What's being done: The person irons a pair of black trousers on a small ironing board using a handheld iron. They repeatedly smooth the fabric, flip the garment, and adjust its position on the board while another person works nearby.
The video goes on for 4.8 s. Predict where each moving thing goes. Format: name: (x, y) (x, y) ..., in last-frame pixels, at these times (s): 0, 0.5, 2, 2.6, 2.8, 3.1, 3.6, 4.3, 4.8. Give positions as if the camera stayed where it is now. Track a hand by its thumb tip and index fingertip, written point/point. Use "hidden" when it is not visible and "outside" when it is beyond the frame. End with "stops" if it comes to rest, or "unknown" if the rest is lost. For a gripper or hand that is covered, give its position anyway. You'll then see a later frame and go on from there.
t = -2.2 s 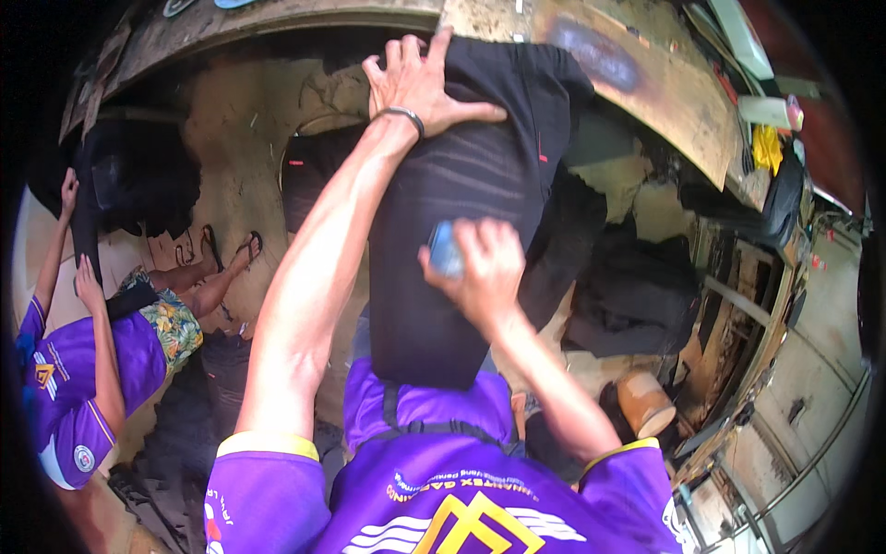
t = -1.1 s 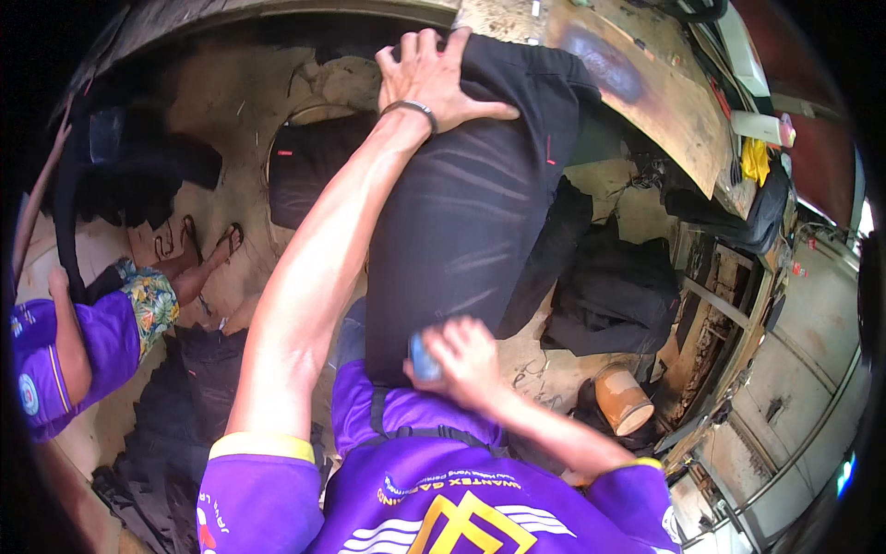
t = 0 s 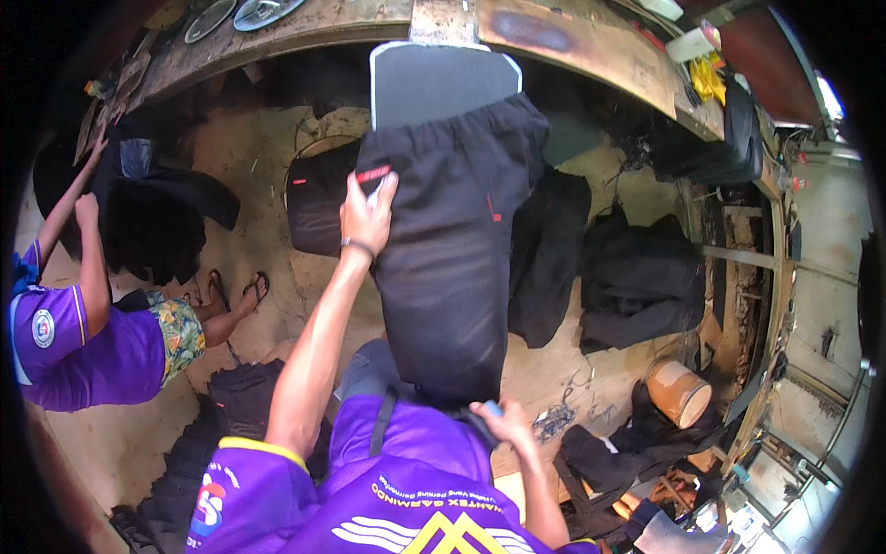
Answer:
small blue handheld iron: (490, 413) (501, 389) hidden (523, 369) (532, 212) (529, 311) (547, 181) (514, 283) (439, 317)
black trousers: (446, 249) (460, 374) hidden (550, 222) stops
black trousers: (321, 201) (321, 201) (350, 196) (446, 358) (447, 257) (431, 234) (438, 186) (442, 208) (432, 185)
left hand: (397, 174)/(371, 165) (422, 414)/(424, 392) (359, 206)/(350, 197) (436, 337)/(397, 328) (444, 127)/(414, 112) (471, 278)/(473, 208) (486, 136)/(484, 79) (461, 137)/(459, 118) (490, 138)/(483, 79)
right hand: (481, 401)/(498, 392) (488, 380)/(495, 379) (488, 380)/(493, 374) (496, 348)/(515, 332) (509, 189)/(530, 158) (499, 272)/(528, 292) (517, 139)/(536, 166) (488, 232)/(506, 243) (418, 330)/(429, 280)

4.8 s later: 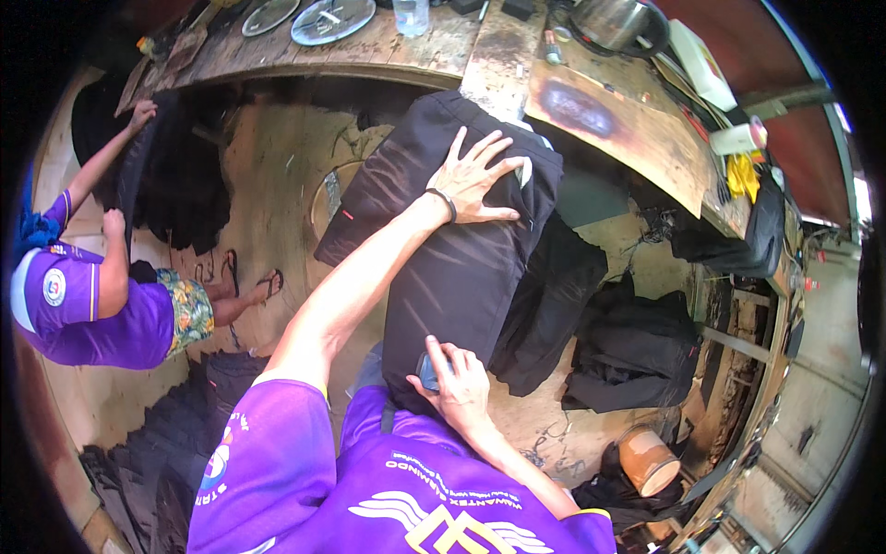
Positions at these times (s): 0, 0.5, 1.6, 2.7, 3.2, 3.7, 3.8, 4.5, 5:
small blue handheld iron: (431, 371) (425, 315) (443, 243) (437, 364) (433, 355) (458, 268) (427, 322) (456, 447) (474, 417)
black trousers: (450, 256) (459, 248) (448, 275) (460, 259) (466, 241) (472, 248) (467, 269) (447, 301) (454, 259)
left hand: (515, 215)/(522, 155) (522, 207)/(545, 171) (523, 194)/(516, 160) (526, 188)/(508, 152) (528, 180)/(515, 148) (540, 182)/(525, 143) (533, 181)/(518, 140) (503, 266)/(478, 243) (419, 163)/(404, 156)
right hand: (410, 376)/(429, 339) (415, 326)/(425, 284) (433, 274)/(450, 240) (423, 364)/(441, 333) (424, 357)/(434, 321) (438, 288)/(461, 261) (416, 329)/(437, 302) (440, 443)/(449, 443) (458, 413)/(488, 390)

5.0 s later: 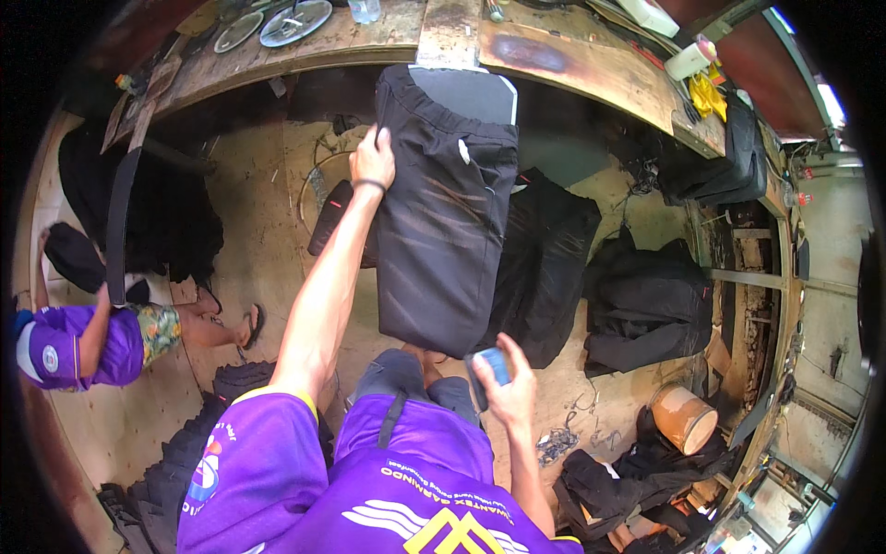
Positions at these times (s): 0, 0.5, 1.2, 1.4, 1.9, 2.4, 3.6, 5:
small blue handheld iron: (490, 368) (391, 307) (493, 207) (478, 176) (478, 75) (492, 83) (478, 218) (436, 221)
black trousers: (440, 215) (457, 281) (436, 241) (443, 250) (439, 186) (444, 189) (445, 174) (444, 187)
left hand: (390, 126)/(376, 126) (382, 251)/(382, 249) (386, 159)/(364, 161) (430, 191)/(368, 176) (417, 95)/(363, 80) (472, 115)/(437, 67) (486, 88)/(449, 73) (487, 80)/(460, 61)
right hand: (471, 363)/(499, 338) (367, 319)/(399, 255) (466, 221)/(514, 187) (456, 190)/(493, 152) (457, 80)/(492, 59) (474, 92)/(501, 65) (462, 219)/(476, 193) (426, 241)/(435, 213)

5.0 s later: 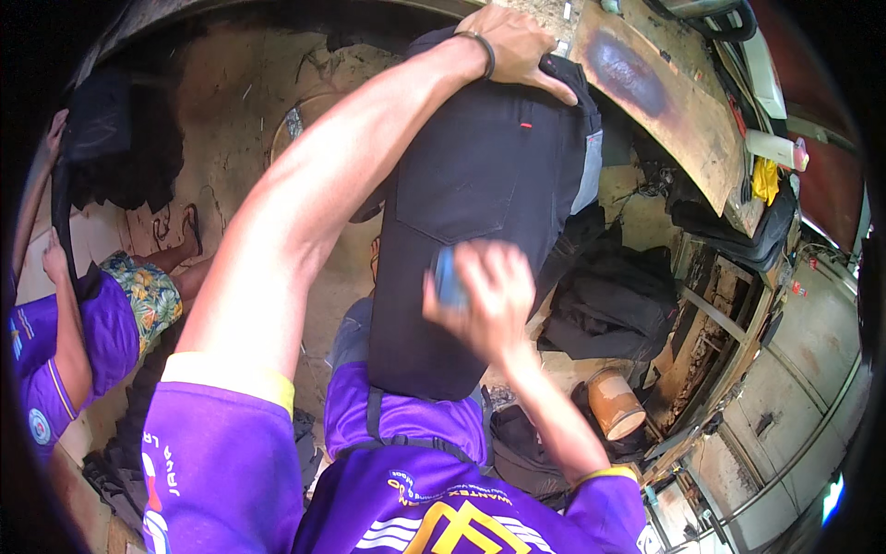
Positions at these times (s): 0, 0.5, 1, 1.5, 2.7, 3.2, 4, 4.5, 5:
small blue handheld iron: (448, 278) (409, 273) (388, 342) (452, 396) (549, 246) (415, 281) (414, 283) (392, 368) (401, 377)
black trousers: (464, 215) (470, 203) (476, 215) (461, 230) (436, 256) (452, 210) (450, 217) (457, 236) (456, 249)
left hand: (570, 98)/(536, 41) (572, 103)/(534, 52) (570, 102)/(531, 51) (581, 71)/(524, 24) (483, 249)/(499, 167) (533, 203)/(574, 145) (548, 197)/(526, 139) (543, 196)/(522, 137) (549, 198)/(564, 171)
right hand: (431, 296)/(450, 275) (401, 285)/(421, 263) (382, 329)/(396, 308) (442, 386)/(498, 366) (577, 230)/(554, 229) (392, 284)/(431, 254) (399, 278)/(429, 255) (376, 353)/(398, 328) (382, 381)/(410, 364)

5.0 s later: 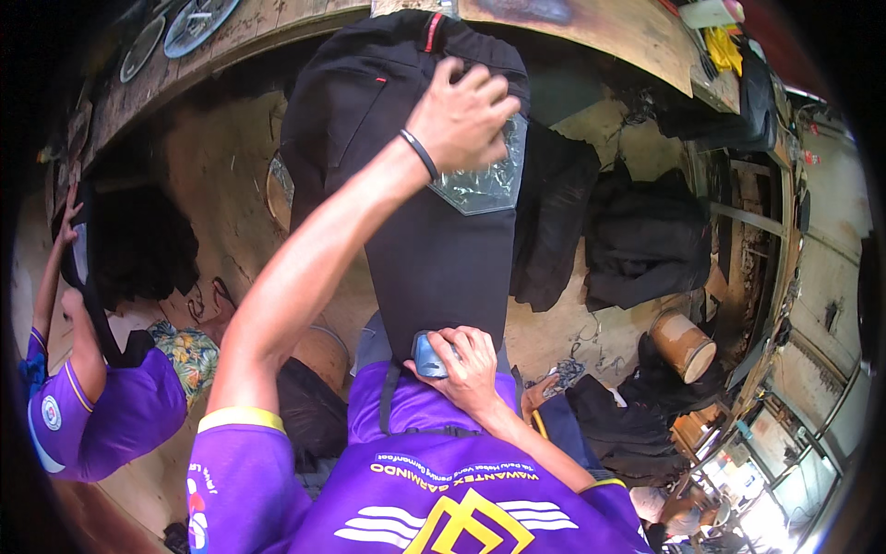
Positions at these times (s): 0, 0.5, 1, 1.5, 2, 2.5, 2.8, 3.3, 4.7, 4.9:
small blue handheld iron: (431, 356) (443, 223) (458, 299) (469, 370) (477, 418) (481, 420) (507, 395) (492, 229) (507, 107) (522, 105)
black trousers: (436, 215) (424, 195) (441, 214) (438, 217) (431, 264) (433, 257) (415, 275) (439, 249) (435, 202) (435, 197)
left hand: (501, 136)/(503, 106) (496, 141)/(446, 108) (503, 142)/(456, 110) (506, 126)/(480, 84) (477, 208)/(435, 210) (447, 190)/(422, 185) (347, 275)/(338, 282) (357, 169)/(380, 179) (421, 132)/(364, 109) (443, 109)/(380, 87)
right hand: (414, 367)/(434, 340) (432, 241)/(450, 216) (443, 292)/(456, 270) (450, 358)/(503, 325) (466, 419)/(475, 406) (468, 420)/(482, 405) (487, 400)/(522, 351) (492, 192)/(512, 190) (527, 73)/(513, 104) (549, 68)/(524, 84)

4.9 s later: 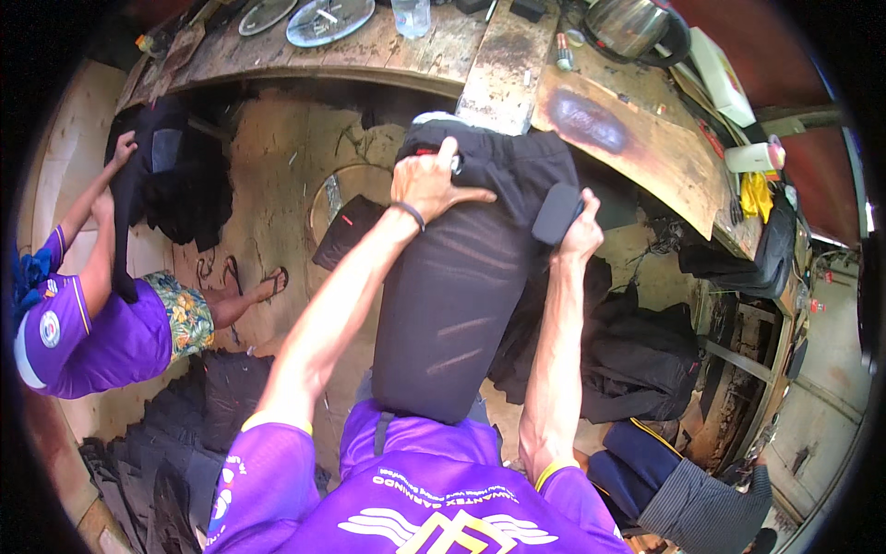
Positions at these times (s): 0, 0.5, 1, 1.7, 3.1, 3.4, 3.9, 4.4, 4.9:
small blue handheld iron: (556, 215) (427, 306) (442, 281) (408, 398) (437, 274) (456, 434) (463, 466) (443, 480) (560, 374)
black trousers: (457, 270) (466, 263) (470, 260) (479, 267) (474, 256) (480, 270) (448, 329) (436, 422) (566, 344)
left hand: (490, 198)/(447, 159) (501, 192)/(471, 104) (505, 182)/(465, 107) (506, 176)/(461, 104) (507, 172)/(464, 106) (512, 172)/(470, 105) (395, 286)/(395, 266) (392, 440)/(399, 414) (578, 327)/(591, 289)
right hand: (590, 189)/(565, 196) (409, 318)/(434, 286) (439, 304)/(454, 279) (409, 386)/(410, 364) (423, 278)/(446, 258) (445, 428)/(496, 408) (449, 458)/(474, 442) (451, 463)/(462, 448) (578, 363)/(606, 364)

